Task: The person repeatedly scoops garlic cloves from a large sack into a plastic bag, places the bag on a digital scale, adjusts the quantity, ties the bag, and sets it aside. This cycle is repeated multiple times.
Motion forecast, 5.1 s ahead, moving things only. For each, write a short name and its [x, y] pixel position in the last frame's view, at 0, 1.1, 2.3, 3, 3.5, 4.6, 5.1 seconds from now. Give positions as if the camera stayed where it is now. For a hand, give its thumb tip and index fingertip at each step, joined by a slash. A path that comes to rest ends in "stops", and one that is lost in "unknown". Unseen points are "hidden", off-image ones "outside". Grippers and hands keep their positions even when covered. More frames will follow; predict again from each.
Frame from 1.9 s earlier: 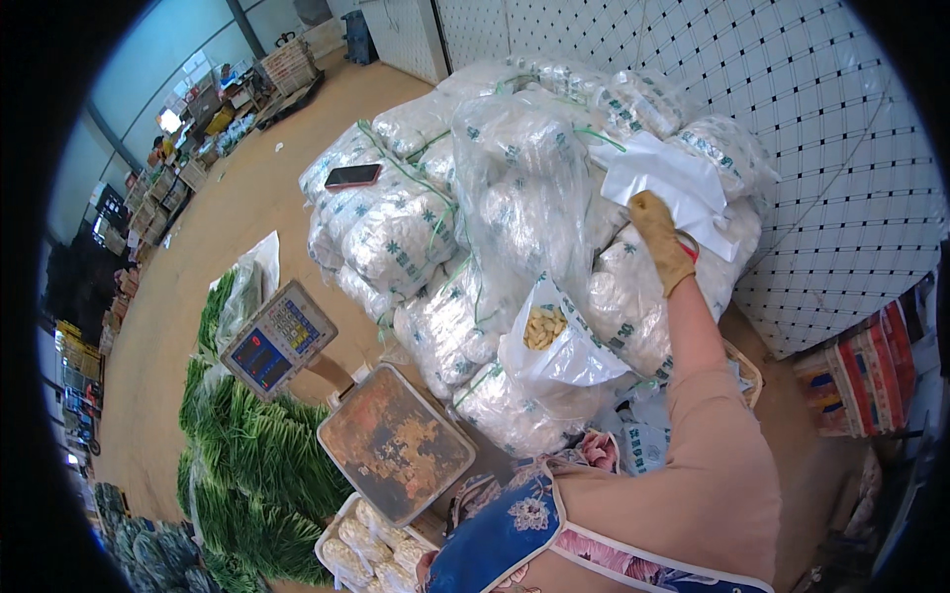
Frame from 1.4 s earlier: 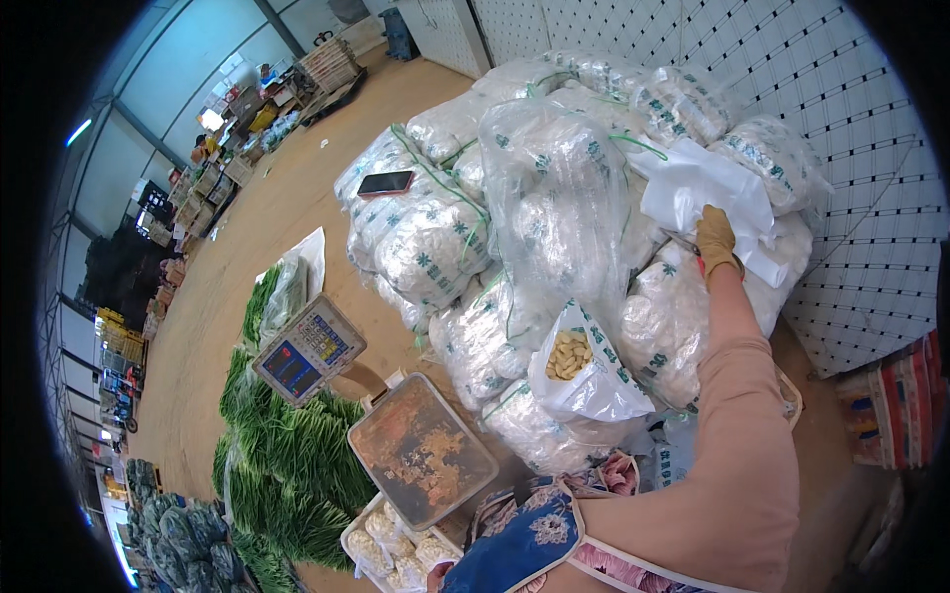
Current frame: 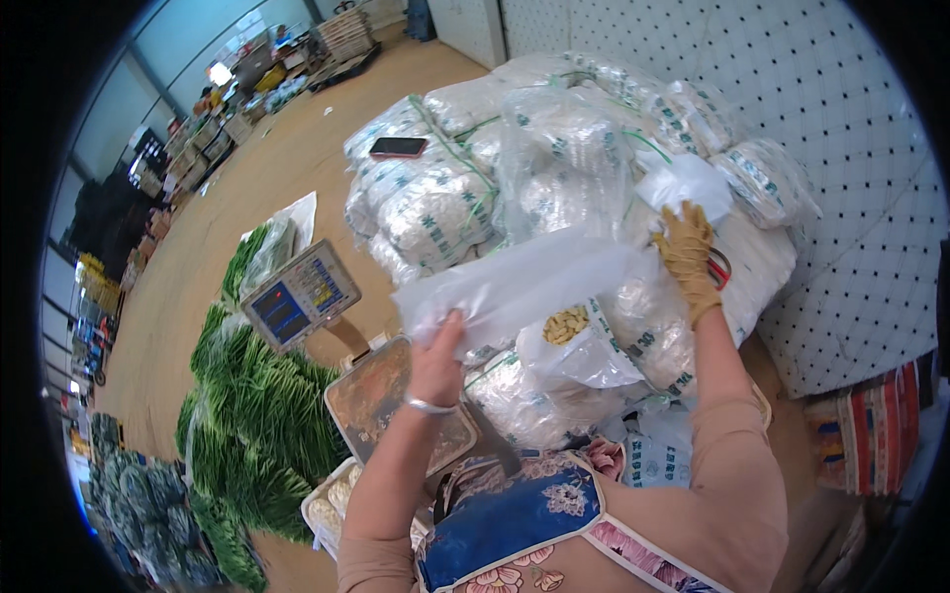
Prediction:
translucent plastic bag: [512, 286] [401, 455] [422, 412] [420, 432] [399, 453] [410, 429] [419, 423]
left hand: [454, 316]/[459, 305] [365, 498]/[351, 495] [350, 485]/[350, 494] [339, 478]/[335, 473] [299, 479]/[304, 460] [407, 475]/[390, 454] [429, 451]/[431, 444]
right hand: [662, 229]/[666, 213] [402, 436]/[415, 434] [469, 337]/[460, 341] [463, 371]/[453, 364] [447, 426]/[428, 409] [430, 401]/[428, 392] [404, 451]/[399, 445]

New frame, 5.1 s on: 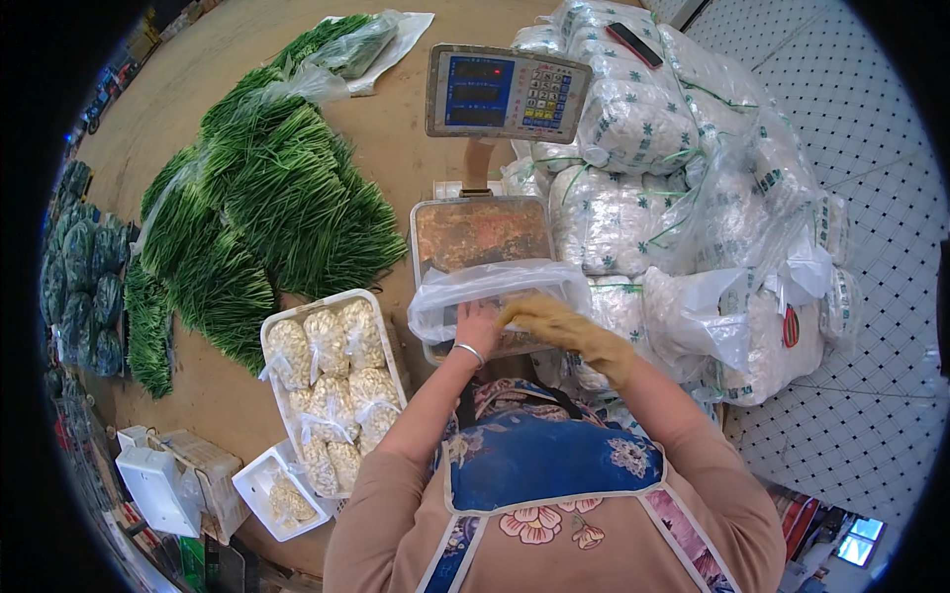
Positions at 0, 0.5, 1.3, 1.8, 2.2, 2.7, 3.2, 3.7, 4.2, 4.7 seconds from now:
translucent plastic bag: [497, 294] [494, 276] [497, 278] [481, 274] stops
white garlic sack with green print: [695, 319] [695, 319] [683, 318] [687, 321] [572, 347] [548, 337] [549, 333] [547, 332] [539, 333] [548, 346]
left hand: [495, 328]/[498, 322] [499, 344]/[498, 324] [552, 344]/[554, 320] [630, 346]/[612, 256] [515, 321]/[556, 314] [489, 326]/[525, 318] [490, 319]/[519, 309] [486, 317]/[517, 305] [478, 318]/[508, 306] [493, 329]/[521, 321]
right hand: [522, 325]/[510, 314] [505, 287]/[502, 275] [712, 306]/[712, 303] [785, 321]/[780, 300] [530, 267]/[523, 266] [527, 254]/[524, 254] stops

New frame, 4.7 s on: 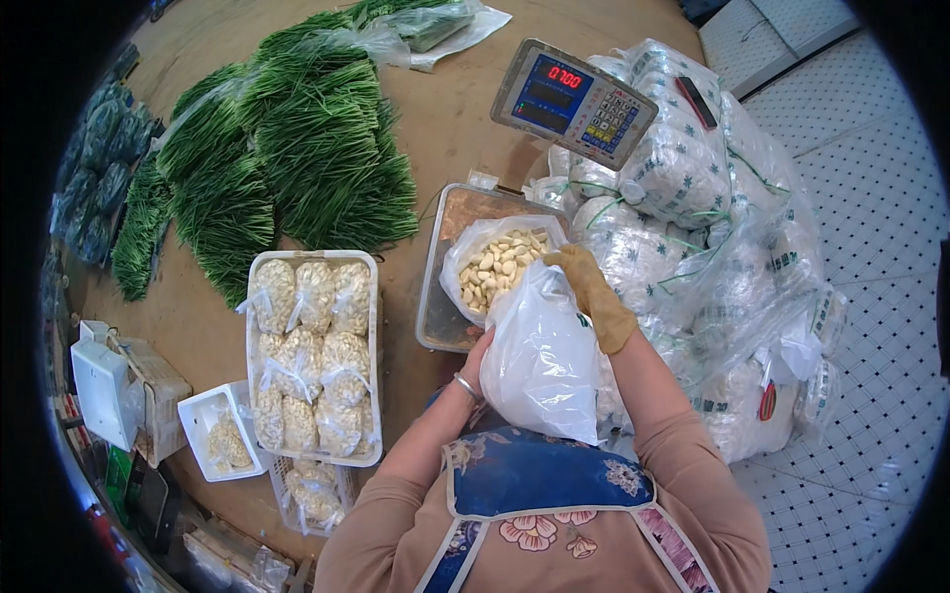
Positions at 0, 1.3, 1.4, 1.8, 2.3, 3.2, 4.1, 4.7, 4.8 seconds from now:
white garlic sack with green print: [540, 356] [534, 376] [534, 376] [533, 374] [534, 380] [493, 355] [536, 366] [557, 357] [562, 353]
left hand: [492, 325]/[520, 325] [497, 343]/[522, 346] [497, 342]/[522, 346] [498, 343]/[521, 347] [496, 344]/[520, 349] [479, 326]/[507, 323] [498, 331]/[520, 331] [523, 330]/[548, 334] [524, 328]/[549, 331]
right hand: [548, 257]/[544, 258] [519, 248]/[516, 251] [519, 249]/[516, 251] [525, 234]/[515, 240] [505, 247]/[510, 243] [596, 369]/[600, 364] [558, 266]/[566, 275] [553, 234]/[555, 234] [556, 231]/[558, 231]

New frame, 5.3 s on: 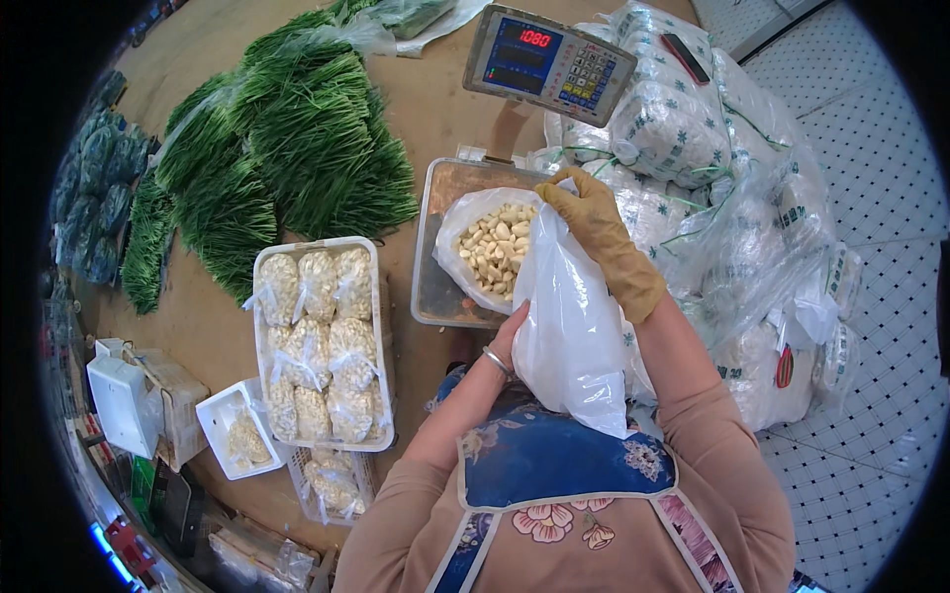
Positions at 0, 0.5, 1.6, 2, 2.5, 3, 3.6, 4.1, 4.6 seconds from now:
white garlic sack with green print: [570, 326] [576, 327] [731, 336] stops
bunch of empty white plastic bags: [810, 314] [810, 314] [811, 317] [813, 314] [754, 303] [730, 309] [705, 334] [689, 332] [847, 300]
left hand: [526, 301]/[554, 300] [527, 304]/[545, 300] [573, 322]/[572, 310] [557, 317]/[556, 308] [723, 311]/[718, 305] [673, 276]/[662, 280] [678, 294]/[676, 292] [680, 295]/[674, 297] [569, 233]/[564, 245]
right hand: [548, 192]/[550, 190] [591, 218]/[585, 214] [797, 325]/[797, 328] [825, 304]/[824, 302] [753, 308]/[748, 285] [771, 307]/[763, 297] [741, 328]/[735, 284] [717, 314]/[708, 307] [857, 330]/[856, 327]

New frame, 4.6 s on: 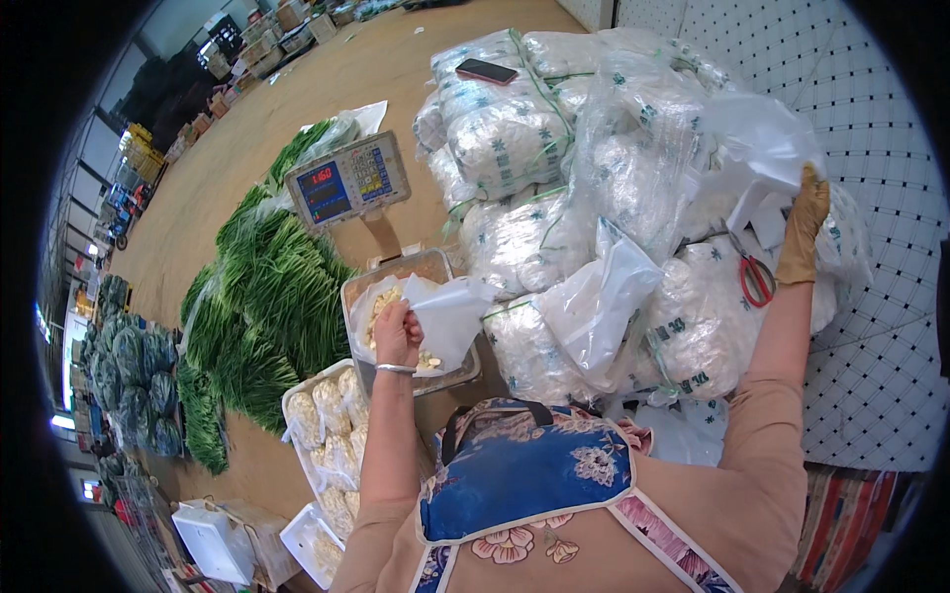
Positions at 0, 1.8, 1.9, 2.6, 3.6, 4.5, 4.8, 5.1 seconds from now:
bunch of empty white plastic bags: [754, 151] [742, 210] stops
translucent plastic bag: [448, 311] [454, 348] [449, 357] [441, 355] [530, 261] [492, 271] stops
left hand: [401, 303]/[400, 314] [430, 362]/[430, 366] [420, 362]/[421, 365] [390, 395]/[374, 380] [497, 295]/[465, 266] [412, 360]/[384, 324] [418, 346]/[392, 318] [409, 344]/[380, 318]
right hand: [797, 171]/[798, 170] [464, 356]/[465, 342] [472, 348]/[468, 327] [511, 284]/[515, 279] [529, 283]/[523, 271] [401, 326]/[410, 300] [394, 321]/[407, 313] [391, 320]/[396, 318]

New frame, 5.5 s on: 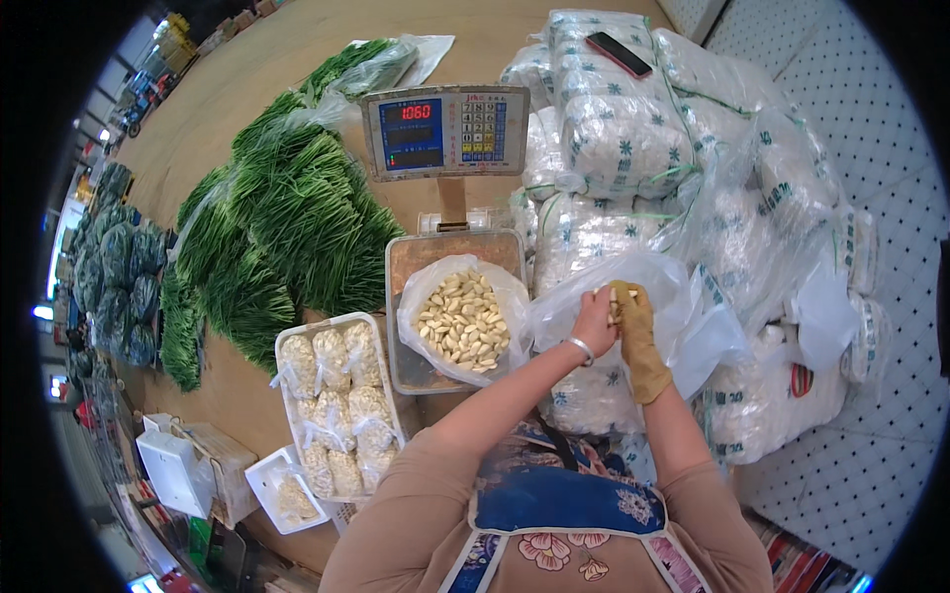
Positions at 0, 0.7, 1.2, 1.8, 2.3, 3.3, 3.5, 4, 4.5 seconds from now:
translucent plastic bag: [462, 319] [462, 319] [462, 319] [462, 319] [476, 316] [420, 350] [414, 357] [427, 355] [408, 352]
left hand: [617, 325]/[611, 286] [483, 377]/[486, 371] [401, 421]/[404, 416] [402, 374]/[405, 367] [428, 321]/[408, 303] [355, 320]/[351, 307] [371, 345]/[368, 334] [396, 362]/[392, 328] [447, 370]/[449, 349]
right hand: [617, 287]/[617, 284] [633, 283]/[634, 288] [458, 327]/[458, 283] [494, 298]/[496, 285] [570, 301]/[593, 268] [519, 321]/[518, 304] [498, 342]/[483, 333] [495, 338]/[482, 322] [427, 374]/[414, 354]

